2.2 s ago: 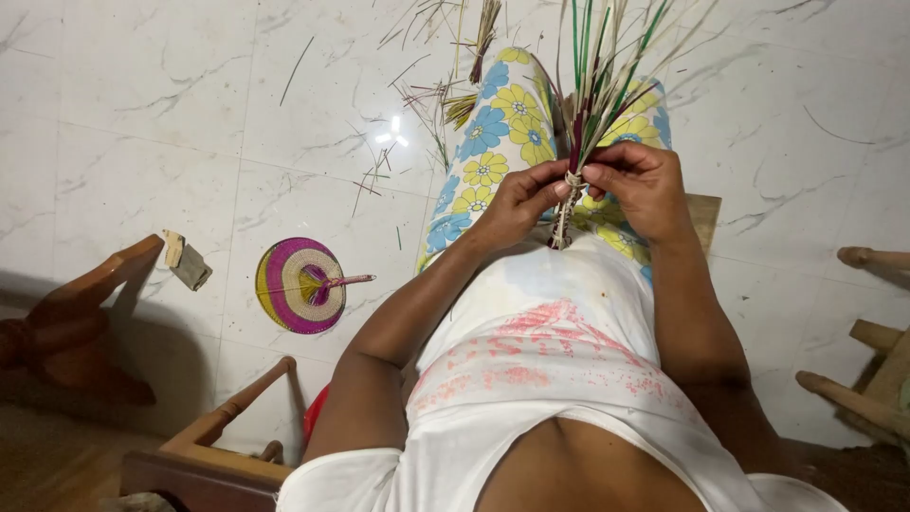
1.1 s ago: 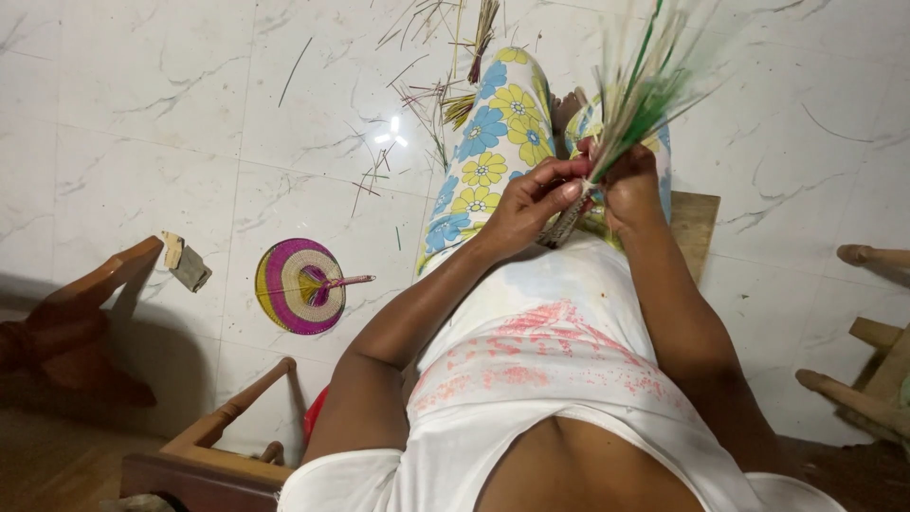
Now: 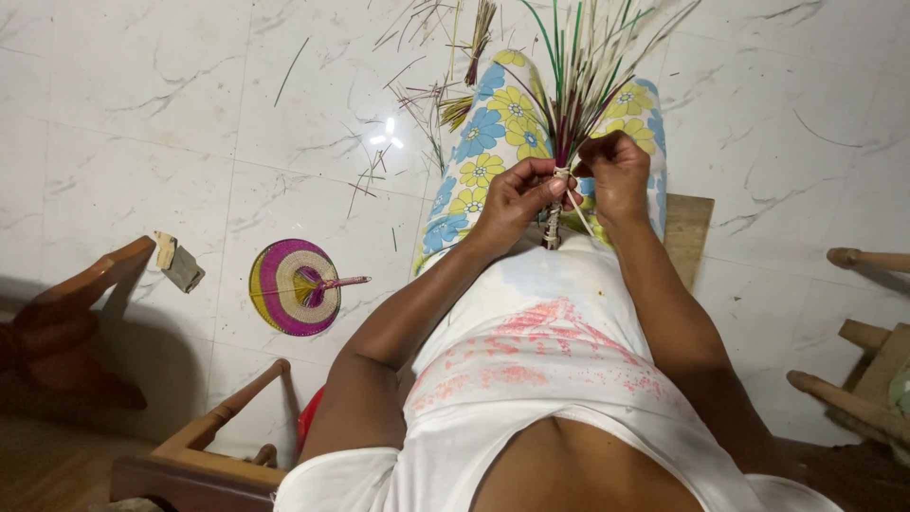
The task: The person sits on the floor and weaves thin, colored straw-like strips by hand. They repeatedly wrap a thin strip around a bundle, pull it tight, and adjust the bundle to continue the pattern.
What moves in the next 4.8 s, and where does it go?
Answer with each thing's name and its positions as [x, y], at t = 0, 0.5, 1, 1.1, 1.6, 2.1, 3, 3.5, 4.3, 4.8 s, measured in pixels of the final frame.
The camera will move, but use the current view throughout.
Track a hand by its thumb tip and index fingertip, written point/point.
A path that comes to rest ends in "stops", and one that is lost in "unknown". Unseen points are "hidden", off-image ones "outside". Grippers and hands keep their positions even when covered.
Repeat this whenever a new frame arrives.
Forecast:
colored straw bundle with woven handle: [564, 149] [568, 149] [554, 137] [557, 139] [557, 142] [561, 143] [545, 141] [709, 127] [555, 154] [719, 172]
left hand: [565, 186]/[568, 166] [571, 186]/[580, 168] [550, 167]/[551, 155] [553, 166]/[556, 158] [550, 172]/[553, 162] [556, 173]/[559, 164] [591, 149]/[586, 151] [394, 47]/[396, 45] [580, 146]/[579, 139] [437, 131]/[426, 118]
right hand: [580, 141]/[589, 153] [584, 150]/[589, 162] [569, 155]/[579, 138] [558, 160]/[566, 143] [554, 165]/[563, 155] [576, 157]/[581, 155] [564, 173]/[563, 184] [716, 145]/[709, 147] [596, 168]/[587, 174] [788, 148]/[757, 155]

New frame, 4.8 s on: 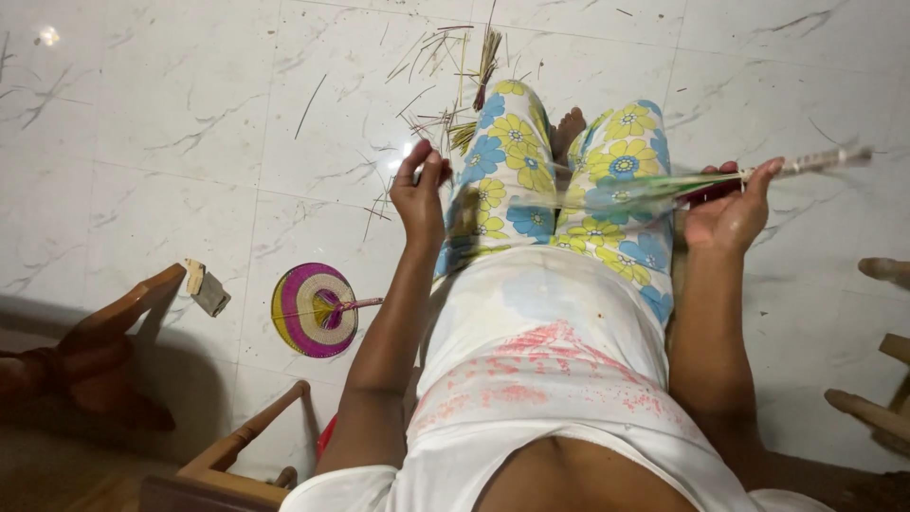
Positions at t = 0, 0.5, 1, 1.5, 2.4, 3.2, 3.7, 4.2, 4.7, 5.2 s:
colored straw bundle with woven handle: [715, 183] [663, 144] [726, 140] [556, 179] [551, 163] [581, 156] [584, 153] [575, 163] [593, 156] [592, 158]
left hand: [435, 155]/[426, 143] [591, 209]/[588, 223] [493, 196]/[504, 208] [559, 208]/[589, 164] [568, 171]/[574, 179] [555, 199]/[562, 190] [568, 202]/[567, 201] stops
right hand: [781, 157]/[752, 165] [711, 121]/[677, 121] [752, 128]/[748, 116] [575, 204]/[575, 202] [540, 196]/[553, 179] [572, 187]/[570, 187] [585, 177]/[582, 171] [574, 185]/[574, 186] [582, 183]/[584, 177] [587, 174]/[577, 175]

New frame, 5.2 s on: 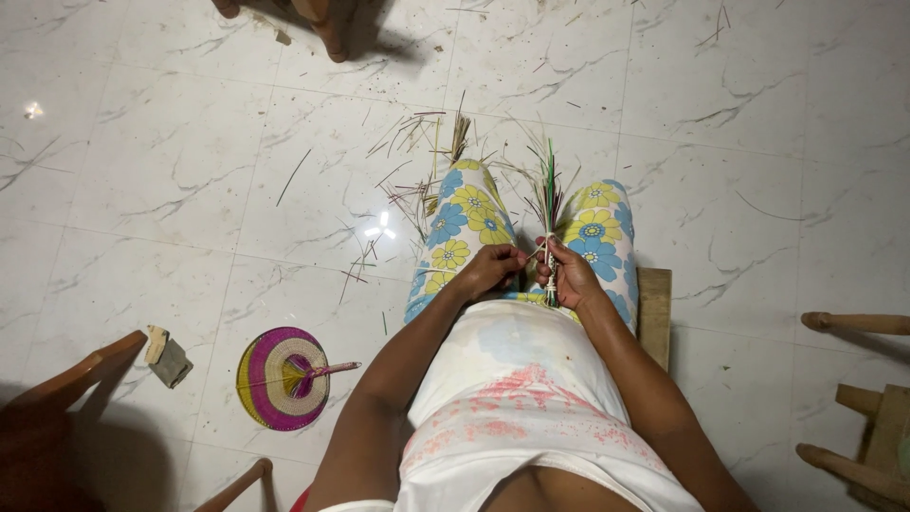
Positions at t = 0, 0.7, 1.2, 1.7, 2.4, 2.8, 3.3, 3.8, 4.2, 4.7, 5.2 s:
left hand: [526, 261]/[527, 261] [525, 262]/[526, 260] [524, 260]/[526, 259] [524, 259]/[526, 257] [524, 259]/[526, 258] [524, 260]/[525, 258] [524, 259]/[525, 258] [525, 260]/[526, 257] [525, 260]/[526, 258] [525, 260]/[526, 259] [536, 239]/[537, 245]

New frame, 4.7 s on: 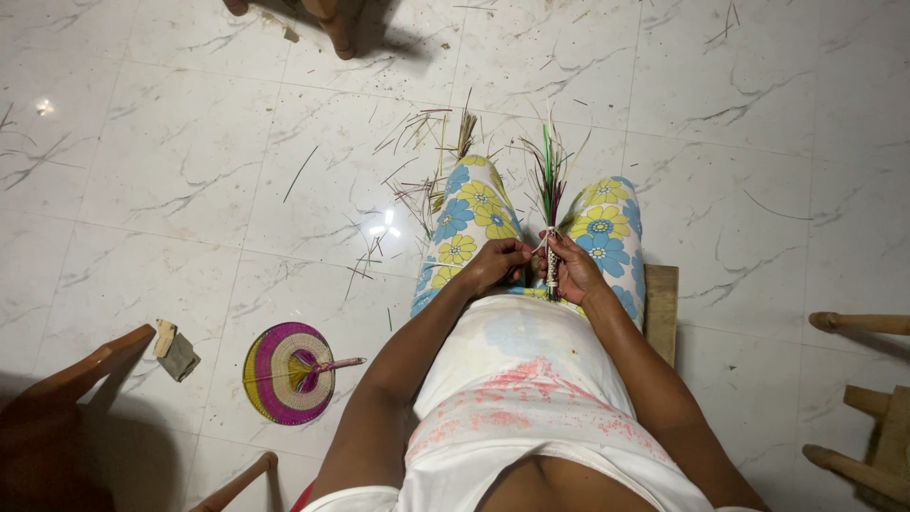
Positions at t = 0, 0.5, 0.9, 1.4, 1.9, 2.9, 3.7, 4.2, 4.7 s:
colored straw bundle with woven handle: [550, 219] [547, 208] [558, 209] [622, 185] [775, 174] [679, 190] [605, 197] [562, 214] [580, 215]
left hand: [529, 255]/[530, 254] [540, 233]/[542, 239] [550, 242]/[549, 242] [543, 225]/[540, 225] [372, 234]/[380, 225] [474, 198]/[480, 190] [569, 195]/[564, 170] [559, 167]/[554, 146] [555, 211]/[552, 177]
right hand: [547, 236]/[541, 232] [541, 232]/[542, 223] [562, 232]/[556, 229] [614, 212]/[612, 207] [752, 194]/[748, 196] [679, 207]/[673, 214] [599, 216]/[602, 216] [569, 239]/[563, 236] [582, 229]/[581, 230]

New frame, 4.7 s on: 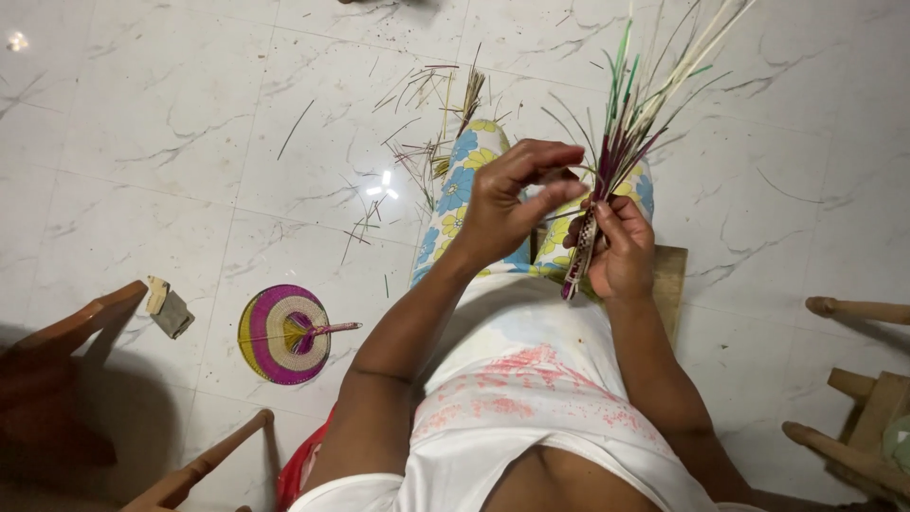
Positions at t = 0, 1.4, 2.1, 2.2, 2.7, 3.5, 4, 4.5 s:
colored straw bundle with woven handle: [600, 191] [563, 176] [579, 180] [582, 181] [571, 180] [561, 175] [577, 190] [586, 204]
left hand: [581, 188]/[582, 149] [576, 186]/[565, 180] [570, 200]/[563, 192] [576, 202]/[565, 184] [557, 205]/[563, 190] [551, 197]/[552, 181] [565, 204]/[570, 195] [561, 224]/[579, 221]
right hand: [602, 206]/[600, 207] [573, 213]/[609, 200] [582, 195]/[585, 198] [594, 195]/[593, 198] [666, 166]/[670, 168] [571, 196]/[578, 197] [572, 222]/[581, 232] [609, 183]/[614, 193]

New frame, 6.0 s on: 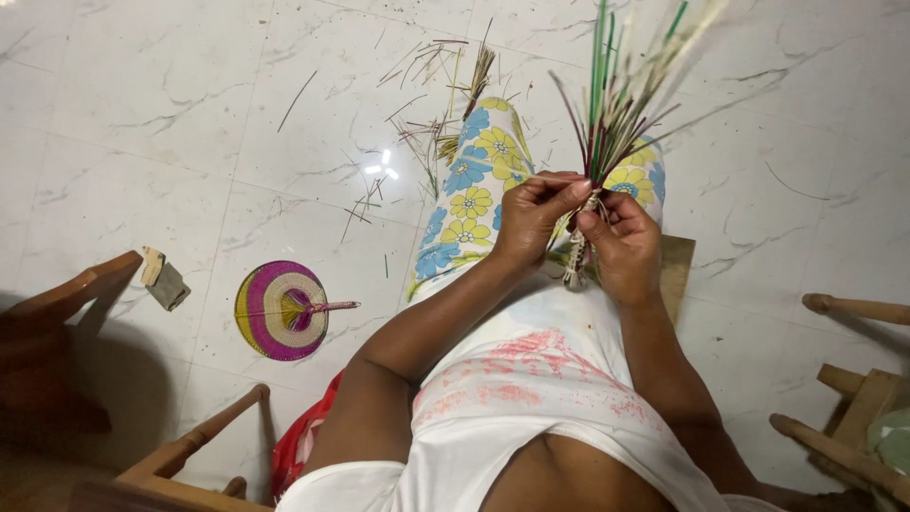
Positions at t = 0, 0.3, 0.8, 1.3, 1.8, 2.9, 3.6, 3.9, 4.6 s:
colored straw bundle with woven handle: [594, 174] [593, 173] [595, 177] [602, 181] [631, 174] [598, 185] stops
left hand: [588, 183]/[579, 181] [587, 185]/[581, 184] [596, 195]/[585, 185] [595, 192]/[593, 193] [555, 182]/[550, 185] [573, 215]/[569, 217] [596, 201]/[595, 193] [600, 213]/[600, 195] [582, 196]/[590, 207]
right hand: [581, 214]/[591, 208] [579, 207]/[592, 207] [575, 207]/[599, 208] [592, 197]/[594, 196] [623, 203]/[645, 189] [560, 209]/[588, 193] [616, 187]/[578, 188] [623, 192]/[596, 204] [675, 160]/[655, 175]

